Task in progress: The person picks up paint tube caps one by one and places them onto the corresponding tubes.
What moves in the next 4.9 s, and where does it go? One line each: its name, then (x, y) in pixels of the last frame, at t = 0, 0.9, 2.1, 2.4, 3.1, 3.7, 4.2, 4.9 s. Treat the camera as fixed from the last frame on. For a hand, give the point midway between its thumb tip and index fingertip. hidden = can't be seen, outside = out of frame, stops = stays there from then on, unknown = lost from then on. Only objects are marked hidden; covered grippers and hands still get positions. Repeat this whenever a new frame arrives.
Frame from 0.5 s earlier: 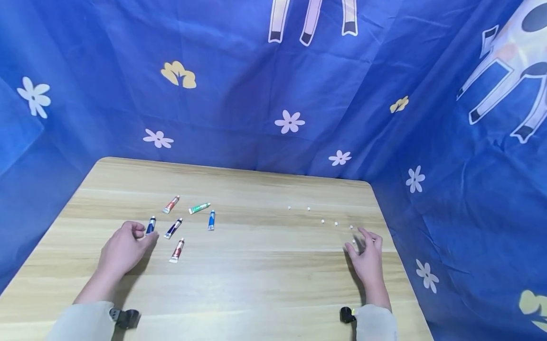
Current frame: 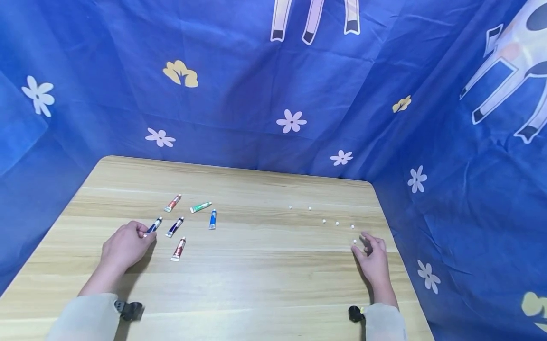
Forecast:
dark blue paint tube: (154, 226) (154, 227) (141, 222) (130, 221) (136, 228) (151, 224) (169, 225) (185, 228)
small white tube cap: (355, 242) (355, 240) (364, 237) (371, 237) (382, 240) (367, 235) (356, 231) (334, 227)
left hand: (132, 233) (133, 233) (122, 229) (114, 229) (111, 236) (128, 232) (145, 232) (162, 233)
right hand: (344, 241) (342, 239) (353, 236) (359, 235) (372, 238) (357, 236) (346, 231) (324, 226)

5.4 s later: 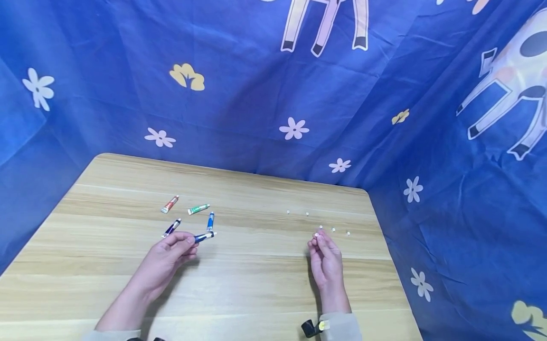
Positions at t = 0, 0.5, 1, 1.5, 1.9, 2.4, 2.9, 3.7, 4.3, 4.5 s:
dark blue paint tube: (203, 237) (217, 246) (231, 256) (240, 261) (242, 262) (243, 264) (245, 266) stops
small white tube cap: (316, 235) (298, 241) (284, 247) (263, 257) (257, 260) (255, 262) (257, 264) (260, 267) stops
left hand: (180, 241) (194, 250) (210, 260) (217, 263) (221, 265) (221, 267) (223, 269) stops
right hand: (304, 234) (285, 241) (270, 247) (247, 257) (242, 261) (240, 264) (241, 264) (246, 267) (242, 269) (243, 272)

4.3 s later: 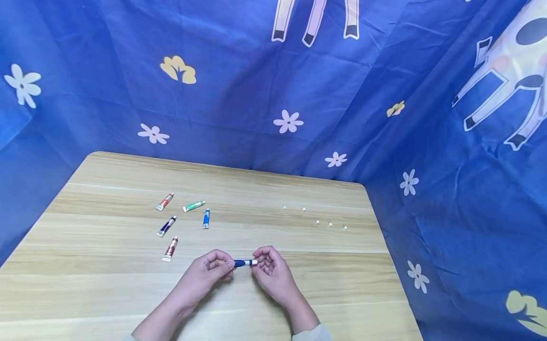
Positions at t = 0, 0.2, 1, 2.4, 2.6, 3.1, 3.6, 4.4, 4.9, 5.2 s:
dark blue paint tube: (242, 263) (241, 264) (241, 263) (242, 266) (244, 266) (248, 263) (251, 263) (250, 247) (250, 235) (248, 226)
small white tube cap: (255, 261) (255, 263) (253, 262) (254, 266) (256, 265) (260, 263) (262, 263) (260, 248) (260, 234) (257, 226)
left hand: (220, 266) (220, 266) (219, 266) (221, 267) (224, 268) (231, 267) (232, 267) (230, 250) (229, 236) (228, 228)
right hand: (238, 265) (239, 268) (238, 265) (238, 270) (239, 268) (244, 266) (246, 265) (264, 257) (302, 237) (325, 230)

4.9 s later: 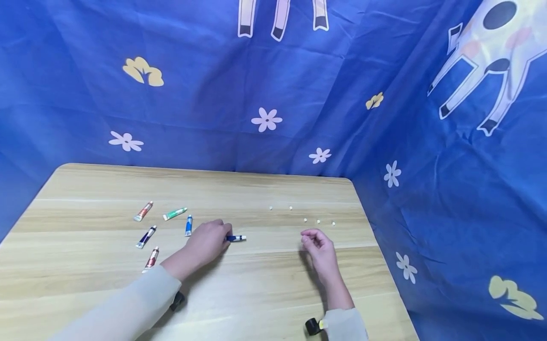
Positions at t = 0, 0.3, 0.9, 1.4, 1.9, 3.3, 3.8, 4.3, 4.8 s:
dark blue paint tube: (235, 239) (232, 230) (235, 218) (233, 212) stops
small white tube cap: (244, 238) (242, 229) (244, 217) (242, 211) stops
small white tube cap: (333, 224) (333, 224) (333, 224) (333, 224) (334, 222) (334, 221) (337, 220) (342, 219) (348, 218)
left hand: (213, 242) (212, 234) (215, 222) (213, 215) (213, 214) (149, 240) (132, 261) (135, 265) (132, 270)
right hand: (288, 238) (311, 228) (334, 222) (328, 220) (323, 222) (320, 222) (325, 220) (331, 219) (335, 218)

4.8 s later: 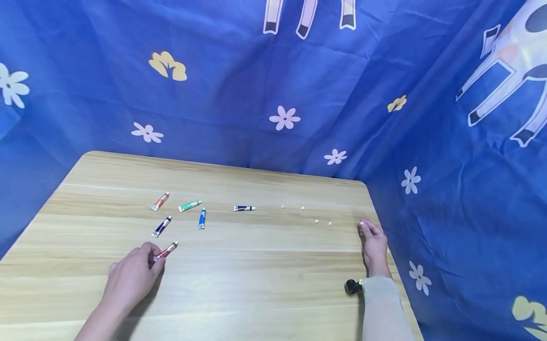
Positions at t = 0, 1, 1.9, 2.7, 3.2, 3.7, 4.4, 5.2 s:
dark red paint tube: (167, 251) (160, 236) (175, 238) (198, 243) (210, 246) (223, 253) (232, 259) (233, 261)
small white tube cap: (362, 223) (365, 224) (343, 233) (313, 237) (295, 242) (272, 247) (250, 255) (246, 258)
left hand: (146, 258) (138, 242) (154, 245) (176, 249) (189, 252) (201, 260) (212, 264) (213, 265)
right hand: (348, 222) (352, 224) (330, 233) (298, 238) (281, 243) (259, 247) (235, 255) (231, 258)

